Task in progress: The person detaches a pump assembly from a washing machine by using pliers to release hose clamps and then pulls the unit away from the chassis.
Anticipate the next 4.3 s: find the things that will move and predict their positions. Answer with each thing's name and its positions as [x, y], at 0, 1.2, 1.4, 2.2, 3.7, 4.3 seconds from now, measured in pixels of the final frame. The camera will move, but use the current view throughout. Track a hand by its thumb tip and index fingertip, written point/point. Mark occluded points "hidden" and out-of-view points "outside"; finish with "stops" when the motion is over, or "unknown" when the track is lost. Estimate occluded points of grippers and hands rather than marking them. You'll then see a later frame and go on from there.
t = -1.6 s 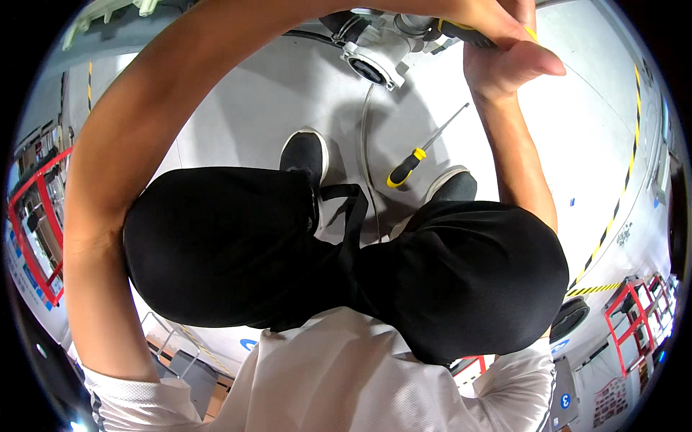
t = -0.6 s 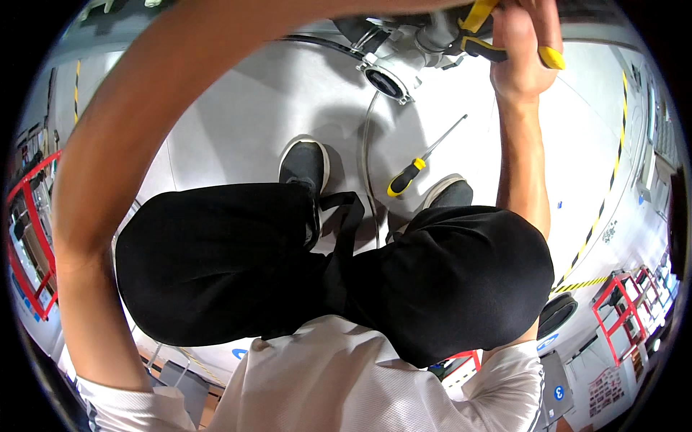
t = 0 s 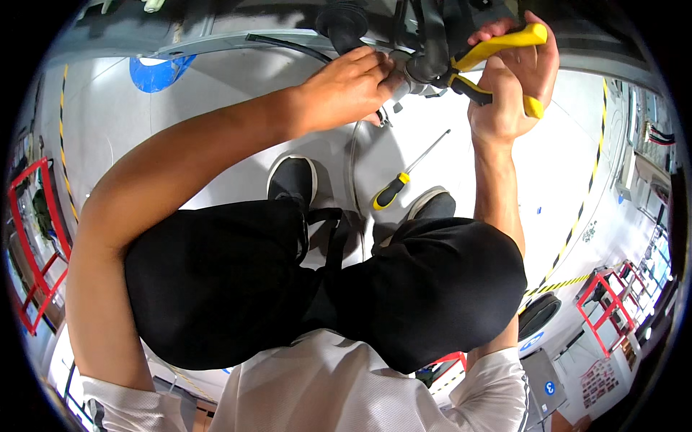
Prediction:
yellow and black pliers: [476, 69] [480, 90] [476, 85] [483, 106] [508, 87] [499, 77]
white drain pump assembly: [398, 86] [395, 92] [395, 92] [397, 93] [394, 103] [390, 114]
left hand: [370, 115]/[400, 74] [368, 117]/[395, 79] [367, 118]/[393, 82] [370, 114]/[392, 80] [421, 87]/[415, 58] [423, 95]/[418, 63]
right hand: [501, 69]/[529, 16] [506, 90]/[548, 51] [502, 86]/[538, 48] [524, 114]/[565, 92] [568, 87]/[593, 54] [533, 53]/[567, 25]

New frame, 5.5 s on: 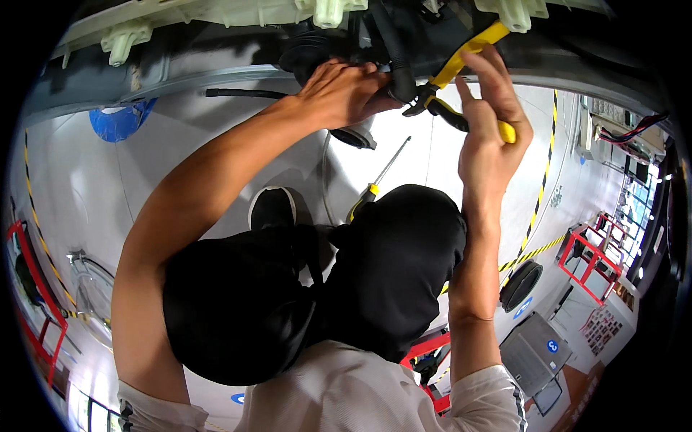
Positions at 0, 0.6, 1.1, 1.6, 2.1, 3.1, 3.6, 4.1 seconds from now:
yellow and black pliers: [446, 91] [448, 130] [442, 169] [440, 175] stops
white drain pump assembly: [357, 132] [351, 125] [346, 123] [345, 136] [365, 125] [374, 120] [365, 121] [369, 118]
grey corrugated drain hose: [401, 73] [401, 73] [401, 73] [403, 75] [402, 72] [398, 60] [395, 63] [395, 77]
left hand: [391, 107]/[389, 86] [383, 99]/[361, 87] [389, 99]/[356, 92] [384, 115]/[364, 100] [355, 151]/[367, 96] [362, 151]/[361, 97] [352, 149]/[357, 96] [337, 125]/[367, 87]
right hand: [474, 102]/[463, 57] [450, 169]/[434, 157] [419, 189]/[420, 177] [391, 73]/[386, 90] [383, 77]/[386, 82] [389, 67]/[398, 70] [388, 69]/[399, 74] [384, 52]/[394, 59]

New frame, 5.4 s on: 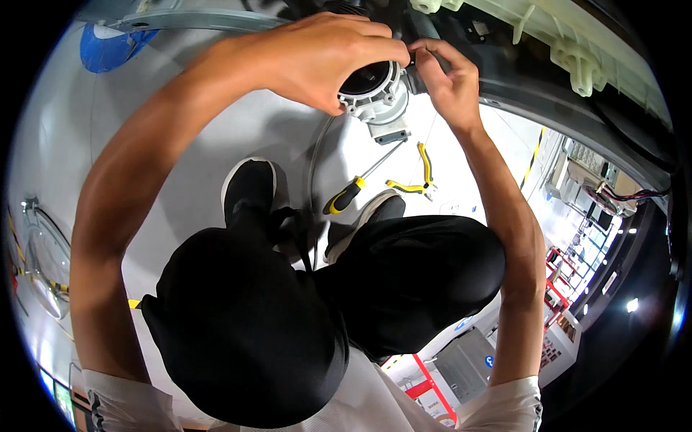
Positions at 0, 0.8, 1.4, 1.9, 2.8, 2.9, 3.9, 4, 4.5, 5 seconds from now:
white drain pump assembly: [378, 97] [374, 101] [353, 110] [350, 118] [353, 112] [354, 111] [361, 109] [358, 106] [338, 108] [335, 106]
grey corrugated drain hose: [422, 56] [418, 53] [446, 68] [422, 79] [415, 69] [416, 70] [417, 82] stops
left hand: [340, 95]/[392, 63] [331, 98]/[384, 74] [310, 102]/[361, 85] [306, 105]/[351, 105] [302, 104]/[350, 95] [301, 104]/[349, 94] [321, 115]/[388, 98] [323, 123]/[382, 108] [307, 108]/[294, 84] [319, 89]/[310, 94]
right hand: [416, 53]/[408, 46] [420, 55]/[409, 48] [438, 59]/[431, 49] [443, 64]/[409, 51] [420, 96]/[408, 68] [419, 97]/[408, 70] [371, 125]/[379, 82] [373, 116]/[380, 87] [372, 115]/[377, 95] [363, 115]/[368, 93]

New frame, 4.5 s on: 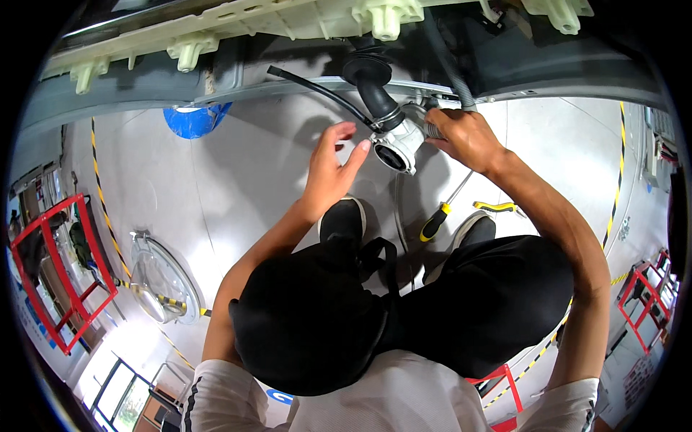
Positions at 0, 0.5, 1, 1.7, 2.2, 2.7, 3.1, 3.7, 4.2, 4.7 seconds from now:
yellow and black pliers: [501, 207] [501, 207] [501, 207] [501, 207] [496, 190] [436, 188] [240, 199] [272, 120] [280, 131] [276, 142]
white drain pump assembly: [402, 141] [399, 140] [401, 139] [397, 135] [398, 137] [398, 129] [406, 137] [370, 142] [370, 146] [373, 146]
left hand: [370, 148]/[355, 128] [377, 128]/[375, 133] [383, 131]/[368, 133] [372, 133]/[358, 138] [370, 146]/[369, 128] [390, 148]/[365, 125] [406, 158]/[383, 140] [374, 157]/[346, 143] [374, 152]/[348, 144] [375, 149]/[350, 145]
right hand: [435, 140]/[432, 120] [429, 142]/[426, 120] [429, 142]/[423, 122] [506, 217]/[515, 187] [503, 205]/[507, 168] [497, 163]/[481, 106] [437, 169]/[359, 42] [298, 108]/[227, 45] [290, 118]/[233, 65] [292, 133]/[229, 91]

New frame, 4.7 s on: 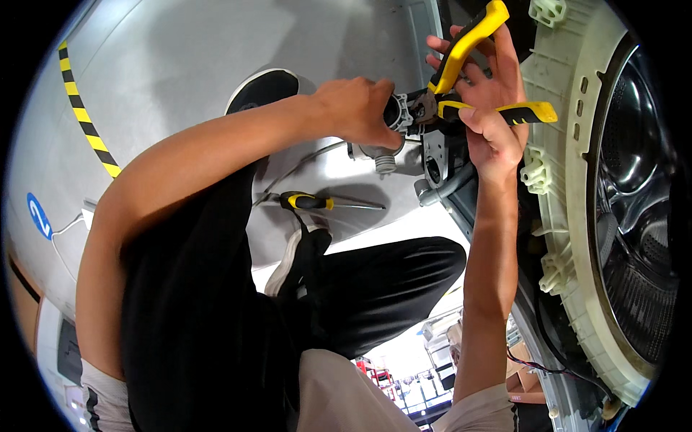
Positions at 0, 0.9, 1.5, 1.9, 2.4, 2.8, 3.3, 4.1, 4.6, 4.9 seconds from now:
yellow and black pliers: [458, 90] [444, 88] [460, 96] [459, 92] [457, 88] [455, 86] [449, 85] [462, 86] [458, 78] [432, 70]
right hand: [470, 113]/[487, 15] [454, 110]/[469, 9] [475, 142]/[503, 20] [483, 123]/[491, 12] [473, 109]/[485, 8] [486, 106]/[485, 4] [456, 85]/[472, 3] [476, 78]/[471, 10] [465, 67]/[455, 8] [417, 55]/[406, 1]

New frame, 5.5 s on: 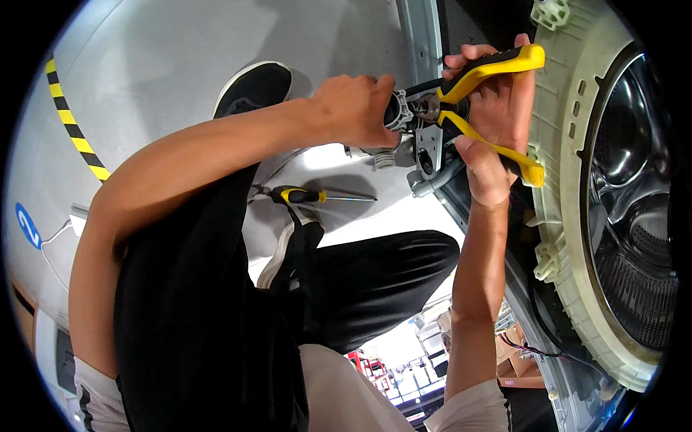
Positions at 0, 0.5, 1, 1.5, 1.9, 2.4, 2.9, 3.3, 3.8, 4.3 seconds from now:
yellow and black pliers: [463, 108] [460, 84] [449, 79] [460, 93] [462, 91] [466, 88] [457, 85] stops
right hand: [459, 139]/[509, 33] [483, 95]/outside [468, 76]/outside [488, 115]/[506, 12] [498, 119]/[519, 17] [504, 106]/[523, 18] [505, 62]/[489, 14] [495, 55]/[479, 11] stops

